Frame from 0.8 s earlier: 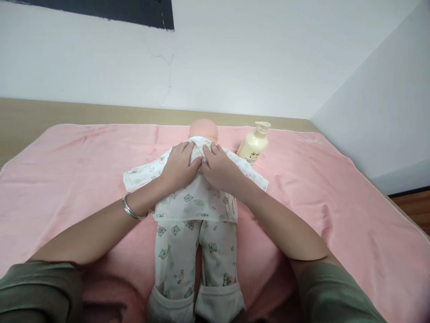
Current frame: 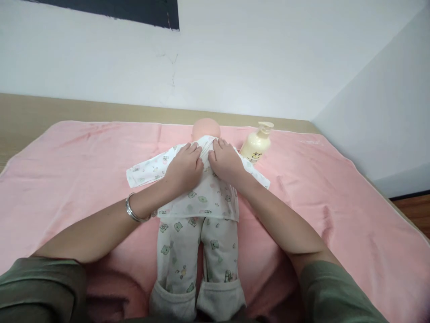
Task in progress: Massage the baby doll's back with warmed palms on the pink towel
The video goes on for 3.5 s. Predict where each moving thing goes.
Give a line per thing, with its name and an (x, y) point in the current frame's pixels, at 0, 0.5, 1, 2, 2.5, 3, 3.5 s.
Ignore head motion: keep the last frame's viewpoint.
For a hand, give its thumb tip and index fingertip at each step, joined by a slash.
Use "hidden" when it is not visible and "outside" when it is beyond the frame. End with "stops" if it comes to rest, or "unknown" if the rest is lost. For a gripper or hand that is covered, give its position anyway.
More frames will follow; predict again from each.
left hand: (199, 157)/(201, 149) (201, 159)/(201, 149) (199, 156)/(201, 150) (194, 149)/(199, 152) (196, 155)/(200, 157) (196, 152)/(199, 143) (195, 152)/(202, 147)
right hand: (212, 149)/(212, 142) (210, 148)/(212, 145) (210, 150)/(214, 138) (201, 163)/(204, 146) (206, 157)/(211, 142) (206, 153)/(205, 141) (206, 153)/(204, 140)

